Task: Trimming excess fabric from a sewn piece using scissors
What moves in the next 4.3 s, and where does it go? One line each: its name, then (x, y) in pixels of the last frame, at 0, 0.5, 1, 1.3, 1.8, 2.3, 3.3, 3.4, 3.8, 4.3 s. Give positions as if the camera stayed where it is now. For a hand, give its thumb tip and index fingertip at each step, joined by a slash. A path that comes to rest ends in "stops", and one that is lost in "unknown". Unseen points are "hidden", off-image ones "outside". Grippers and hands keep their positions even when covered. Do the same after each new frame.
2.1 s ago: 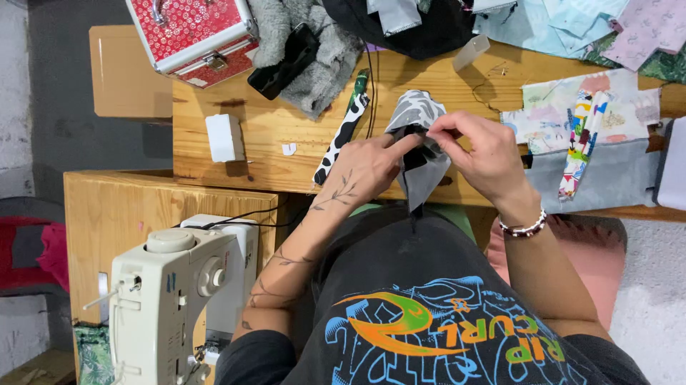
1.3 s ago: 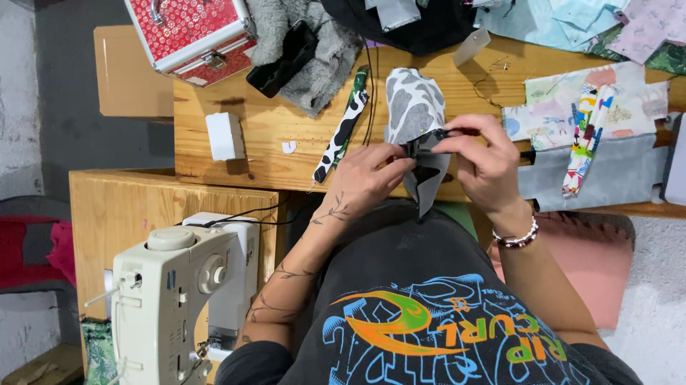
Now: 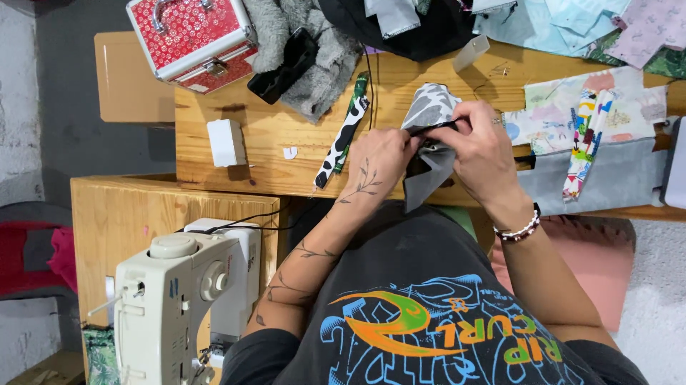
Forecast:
gray and white cow-print fabric pouch: (431, 135) (432, 128) (431, 108) (442, 98) (437, 111) (430, 114) (429, 123) (428, 123) (426, 121) (430, 118)
left hand: (411, 142)/(400, 151) (415, 146)/(425, 136) (412, 142)/(426, 128) (411, 146)/(427, 130) (401, 166)/(419, 157) (393, 171)/(413, 163) (386, 175)/(409, 174) (387, 177)/(408, 173) (389, 177)/(408, 173) (390, 159)/(406, 149)
right hand: (461, 122)/(439, 136) (453, 133)/(434, 141) (470, 144)/(457, 138) (506, 147)/(462, 144) (489, 160)/(463, 162) (481, 165)/(453, 167) (456, 179)/(455, 176) (460, 177)/(454, 176) (461, 172)/(456, 174) (466, 175)/(430, 169)

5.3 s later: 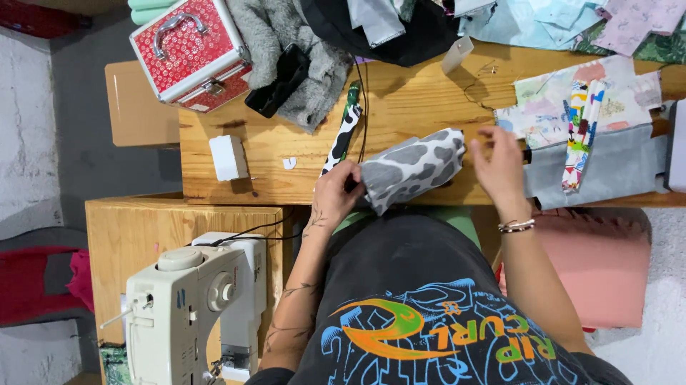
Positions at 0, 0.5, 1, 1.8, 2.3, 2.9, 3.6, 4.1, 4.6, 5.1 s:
gray and white cow-print fabric pouch: (413, 169) (415, 167) (402, 165) (401, 164) (419, 153) stops
left hand: (361, 185)/(358, 179) (367, 179)/(359, 174) (347, 184)/(339, 179) (350, 191)/(353, 202) (378, 190)/(375, 199) (381, 190)/(374, 201) (381, 191)/(375, 200) (379, 190)/(375, 203) (378, 192)/(371, 202) (380, 193)/(376, 200)
right hand: (471, 142)/(479, 133) (478, 135)/(468, 140) (466, 141)/(464, 148) (431, 152)/(437, 163) (380, 184)/(401, 196) (379, 188)/(401, 198) (393, 181)/(412, 194) (520, 128)/(529, 157) (532, 124)/(529, 147) (432, 158)/(436, 167)

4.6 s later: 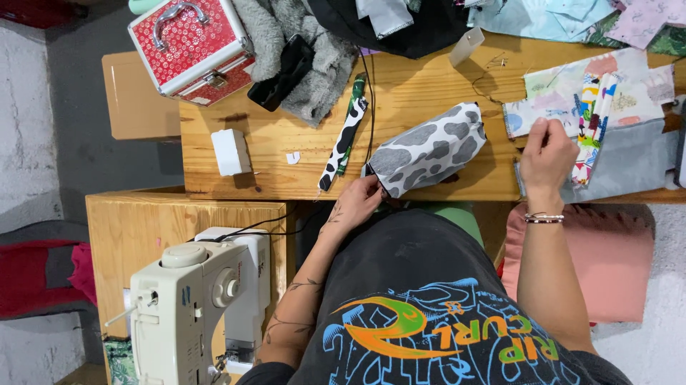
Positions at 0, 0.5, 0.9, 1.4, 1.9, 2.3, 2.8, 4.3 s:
gray and white cow-print fabric pouch: (427, 150) (426, 150) (426, 147) (428, 140) (426, 142) (441, 138) (444, 135) (441, 145)
left hand: (384, 187)/(376, 198) (386, 189)/(382, 196) (386, 189)/(380, 188) (379, 185)/(378, 178) (364, 173)/(369, 164) (381, 171)/(390, 163) (357, 164)/(361, 157) (374, 172)/(393, 156)
right hand: (543, 119)/(539, 142) (439, 153)/(443, 162) (400, 181)/(419, 181) (391, 189)/(405, 182) (485, 121)/(498, 116) (499, 121)/(491, 125) (506, 120)/(503, 124) (493, 128)/(486, 130)

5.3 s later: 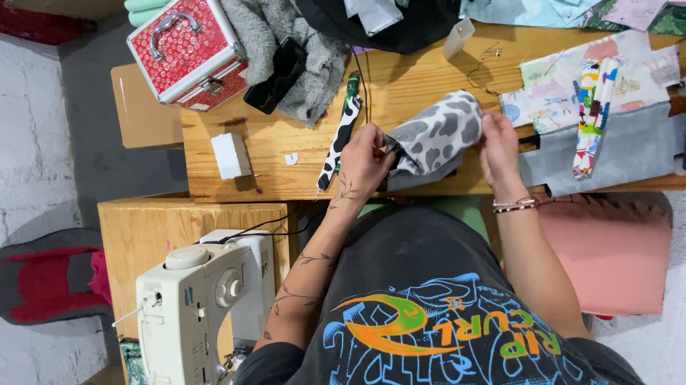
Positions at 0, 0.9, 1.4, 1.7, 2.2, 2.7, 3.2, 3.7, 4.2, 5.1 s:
gray and white cow-print fabric pouch: (433, 139) (428, 152) (450, 142) (458, 152) (485, 139) (489, 143) (490, 123) (444, 137) (425, 146) (420, 197)
left hand: (388, 154)/(377, 146) (406, 145)/(417, 123) (432, 150)/(447, 125) (441, 163)/(455, 147) (473, 160)/(496, 155) (465, 160)/(468, 160) (480, 178)/(441, 158) (400, 174)/(400, 165) (395, 165)/(371, 157) (374, 198)/(354, 190)
right hand: (486, 115)/(484, 113) (450, 137)/(446, 142) (472, 135)/(474, 131) (493, 140)/(497, 112) (515, 145)/(524, 140) (514, 128)/(511, 132) (473, 154)/(476, 149) (543, 74)/(535, 70) (483, 124)/(475, 125) (630, 236)/(619, 230)

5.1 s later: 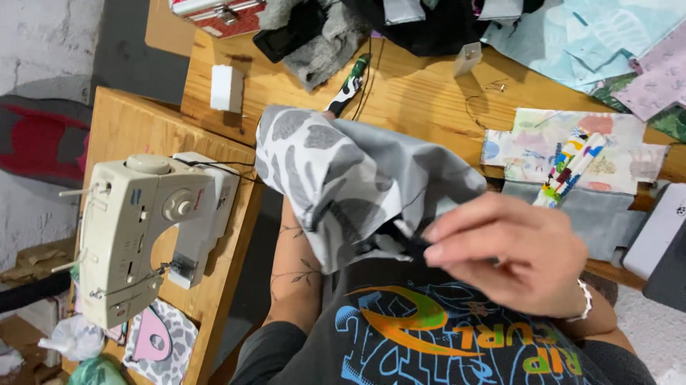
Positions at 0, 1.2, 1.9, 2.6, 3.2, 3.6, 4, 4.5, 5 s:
gray and white cow-print fabric pouch: (359, 187) (404, 157) (404, 170) (411, 173) (400, 176) (404, 183) (406, 180) (401, 184) (385, 147)
left hand: (338, 177)/(325, 163) (334, 152)/(326, 135) (322, 154)/(317, 136) (324, 153)/(323, 136) (325, 157)/(327, 138) (326, 158)/(330, 140) (326, 157)/(333, 139) (343, 156)/(353, 132) (353, 168)/(365, 162)
right hand: (439, 265)/(432, 257) (468, 179)/(495, 181) (429, 195)/(434, 176) (455, 196)/(450, 151) (455, 190)/(453, 162) (445, 194)/(441, 166) (449, 196)/(451, 159) (460, 205)/(450, 163) (467, 150)/(463, 138)

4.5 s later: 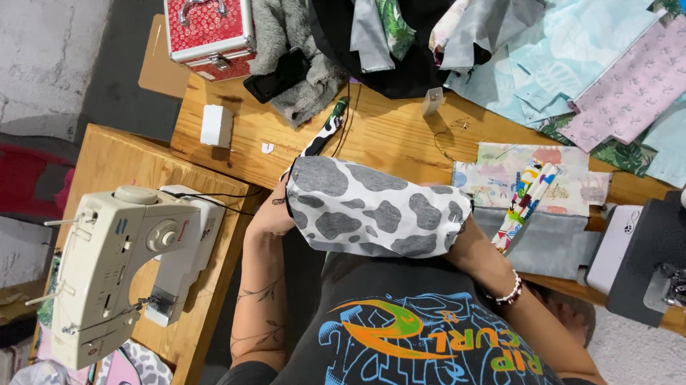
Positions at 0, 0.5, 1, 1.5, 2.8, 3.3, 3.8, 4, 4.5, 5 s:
gray and white cow-print fabric pouch: (378, 209) (363, 176) (378, 193) (383, 193) (359, 190) (365, 191) (372, 197) (376, 198) (383, 198) (381, 194)
left hand: (325, 184)/(334, 163) (335, 195)/(345, 190) (379, 208)/(380, 213) (382, 221)/(369, 204) (299, 183)/(296, 176) (362, 215)/(367, 205) (339, 211)/(352, 196) (363, 223)/(373, 194) (372, 212)/(364, 199) (360, 202)/(368, 202)
right hand: (431, 227)/(421, 190) (435, 178)/(431, 168) (388, 217)/(386, 212) (392, 201)/(396, 199) (411, 194)/(405, 174) (403, 195)/(398, 196) (397, 192)/(380, 184) (397, 191)/(387, 184) (392, 214)/(404, 192) (395, 201)/(388, 190)

